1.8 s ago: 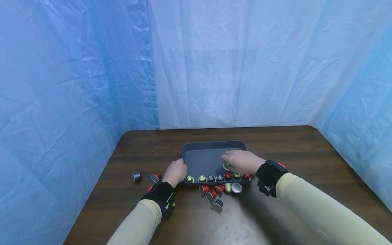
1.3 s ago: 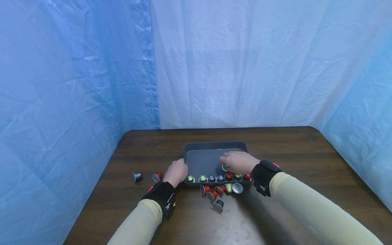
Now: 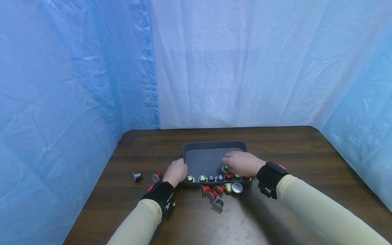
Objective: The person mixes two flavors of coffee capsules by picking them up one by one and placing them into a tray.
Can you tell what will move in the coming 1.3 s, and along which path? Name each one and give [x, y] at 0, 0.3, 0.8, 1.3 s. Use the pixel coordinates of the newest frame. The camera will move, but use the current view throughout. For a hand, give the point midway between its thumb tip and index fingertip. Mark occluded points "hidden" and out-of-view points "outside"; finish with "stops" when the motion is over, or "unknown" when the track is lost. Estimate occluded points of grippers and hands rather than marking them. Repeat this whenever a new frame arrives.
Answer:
right hand: [223, 168] [226, 168] [231, 171] [235, 175]

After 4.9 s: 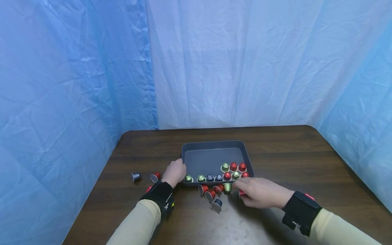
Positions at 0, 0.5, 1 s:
red coffee capsule: [241, 194] [239, 189] [236, 182]
right hand: [235, 194] [235, 190] [233, 185]

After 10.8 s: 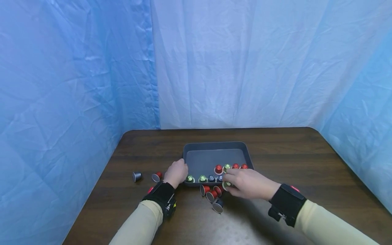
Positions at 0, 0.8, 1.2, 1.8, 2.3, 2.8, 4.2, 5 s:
green coffee capsule: hidden [220, 175] [216, 173] [212, 170] stops

